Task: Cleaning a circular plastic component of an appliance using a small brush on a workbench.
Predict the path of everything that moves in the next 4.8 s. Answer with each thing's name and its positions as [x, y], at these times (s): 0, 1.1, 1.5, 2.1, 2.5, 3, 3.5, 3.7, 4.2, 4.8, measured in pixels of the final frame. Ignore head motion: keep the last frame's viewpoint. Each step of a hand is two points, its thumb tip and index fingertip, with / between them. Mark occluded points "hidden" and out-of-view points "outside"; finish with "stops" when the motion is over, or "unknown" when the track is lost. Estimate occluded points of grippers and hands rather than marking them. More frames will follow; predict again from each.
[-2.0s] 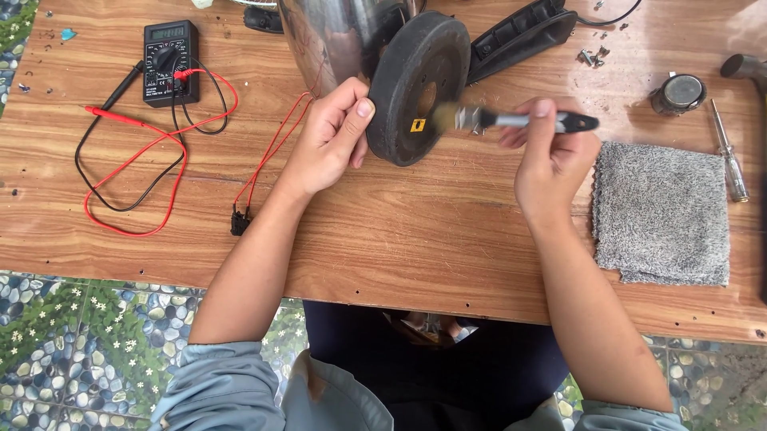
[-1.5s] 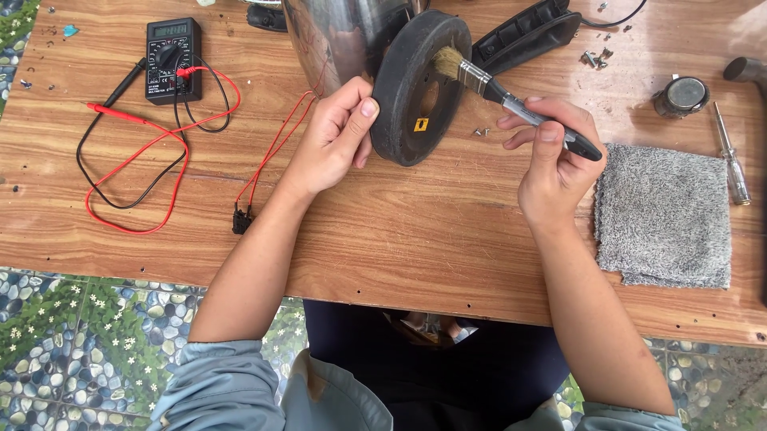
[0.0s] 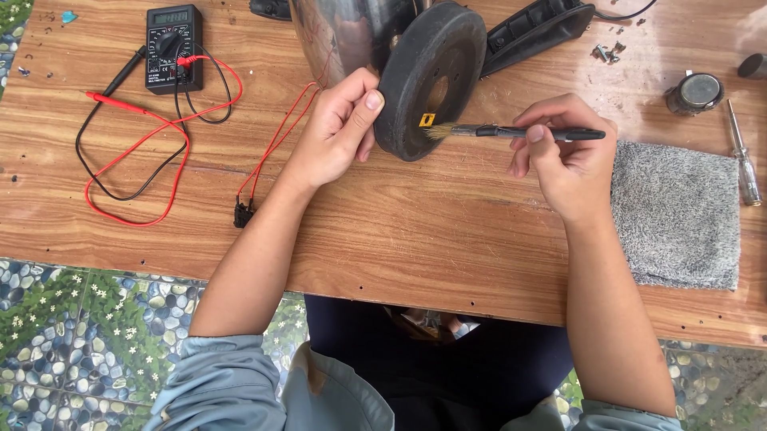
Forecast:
small paintbrush with black and grey handle: [515, 132] [519, 109] [511, 127] [510, 128] [530, 113] [527, 116] [531, 121] [521, 136] [540, 105] [527, 119]
right hand: [529, 120]/[521, 127] [539, 138]/[531, 130] [548, 124]/[560, 111] [516, 124]/[537, 112] [532, 108]/[545, 104] [548, 117]/[548, 113] [559, 117]/[555, 115] [545, 121]/[537, 125] [556, 101]/[558, 101] [535, 113]/[537, 116]

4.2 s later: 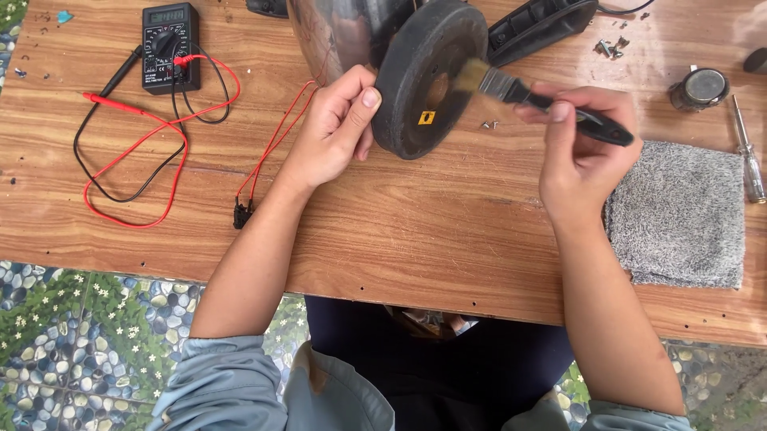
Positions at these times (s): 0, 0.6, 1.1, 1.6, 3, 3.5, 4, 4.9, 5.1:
small paintbrush with black and grey handle: [544, 104] [530, 119] [533, 115] [524, 101] [532, 111] [526, 115] [524, 105] [510, 143] [522, 126]
right hand: [560, 101]/[563, 101] [539, 113]/[541, 116] [548, 106]/[544, 116] [534, 118]/[525, 116] [543, 104]/[532, 105] [533, 110]/[525, 111] [520, 113]/[522, 104] [524, 150]/[548, 137] [521, 127]/[543, 124]

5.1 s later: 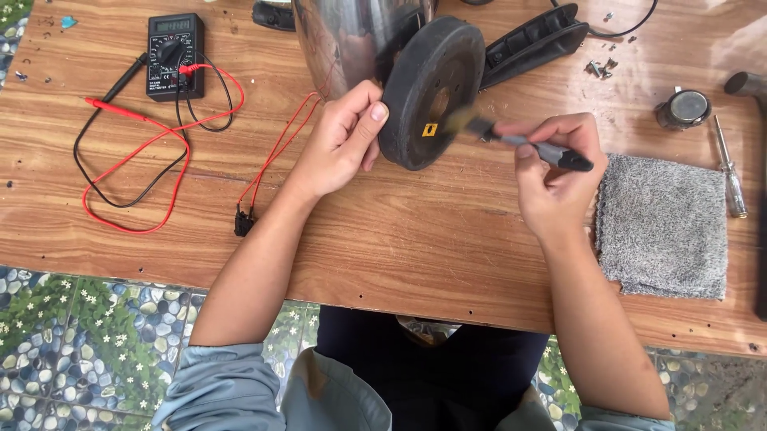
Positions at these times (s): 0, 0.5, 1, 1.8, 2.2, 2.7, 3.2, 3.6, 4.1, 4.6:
small paintbrush with black and grey handle: [519, 140] [524, 136] [508, 138] [514, 141] [514, 132] [515, 129] [505, 132] [504, 131] [502, 135] [505, 146]
left hand: [377, 106]/[389, 127] [378, 106]/[389, 127] [374, 104]/[386, 121] [381, 103]/[370, 124] [383, 105]/[372, 125] [380, 108]/[393, 127] stops
right hand: [518, 142]/[538, 139] [541, 130]/[530, 131] [540, 149]/[522, 138] [528, 131]/[526, 138] [528, 129]/[523, 131] [518, 137]/[517, 134] [510, 152]/[509, 141] [512, 152]/[503, 141] [509, 157]/[510, 144] [524, 157]/[526, 148]

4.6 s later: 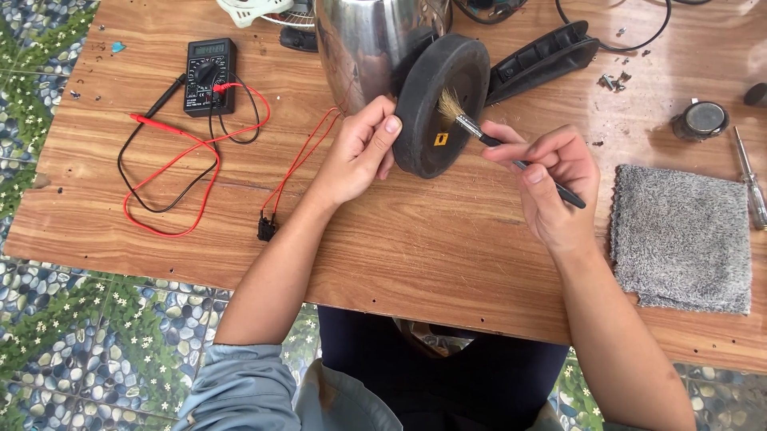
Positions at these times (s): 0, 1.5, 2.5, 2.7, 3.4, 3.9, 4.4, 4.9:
small paintbrush with black and grey handle: [512, 156] [512, 149] [533, 135] [535, 133] [542, 118] [533, 121] [521, 140] [519, 143]
left hand: [392, 118]/[404, 136] [394, 119]/[387, 136] [402, 122]/[391, 140] [405, 125]/[395, 141] [406, 126]/[394, 143] [403, 123]/[394, 141] [400, 118]/[390, 136] [399, 119]/[389, 137]
right hand: [529, 166]/[533, 158] [519, 160]/[513, 145] [534, 149]/[537, 137] [557, 124]/[546, 133] [555, 117]/[558, 113] [541, 130]/[551, 120] [530, 150]/[529, 138] [527, 143]/[545, 138]

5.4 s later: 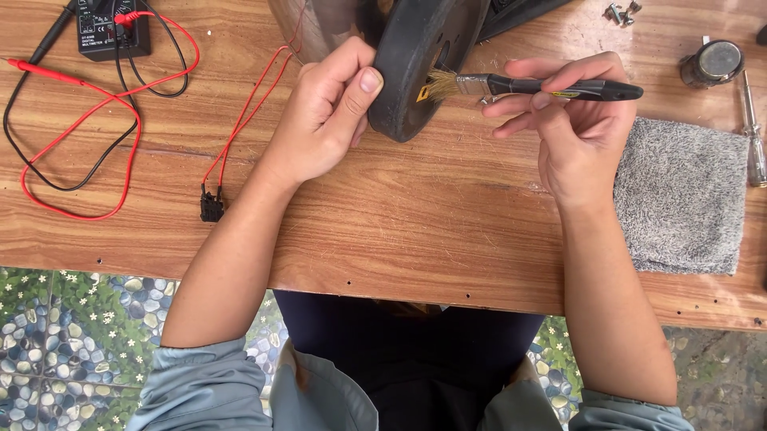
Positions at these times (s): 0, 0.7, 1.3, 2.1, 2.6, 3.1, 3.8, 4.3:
small paintbrush with black and grey handle: [531, 87] [533, 81] [548, 70] [533, 95] [540, 71] [530, 70] [532, 74] [537, 97]
left hand: [376, 74]/[367, 96] [376, 72]/[366, 98] [370, 67]/[364, 92] [366, 62]/[352, 90] [362, 57]/[345, 86] [363, 58]/[344, 87] [367, 58]/[348, 87] [374, 66]/[357, 94]
right hand: [534, 91]/[552, 91] [550, 95]/[535, 78] [570, 90]/[553, 67] [562, 88]/[537, 82] [567, 88]/[552, 67] [550, 76]/[536, 62] [546, 81]/[534, 69] [549, 83]/[528, 92]

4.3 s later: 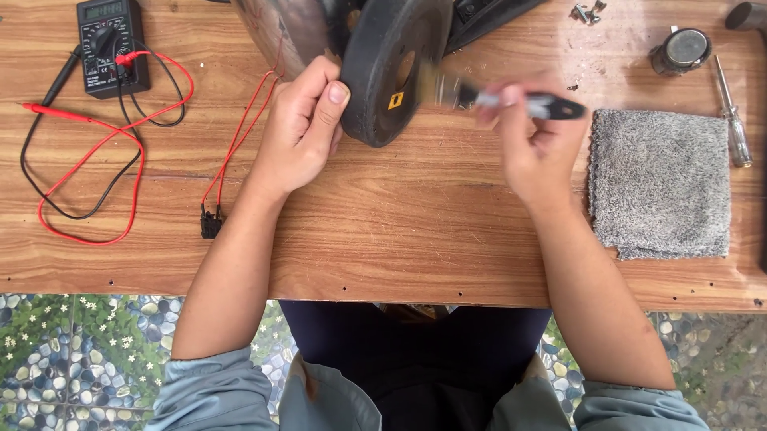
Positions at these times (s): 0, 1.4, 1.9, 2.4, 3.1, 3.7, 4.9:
small paintbrush with black and grey handle: [501, 99] [489, 106] [484, 128] [494, 110] [511, 69] [478, 119] [507, 90]
right hand: [509, 85]/[493, 96] [511, 123]/[493, 102] [496, 119]/[480, 120] [516, 102]/[498, 101] [535, 78]/[518, 59] [512, 108]/[483, 109] [515, 83]/[497, 82]

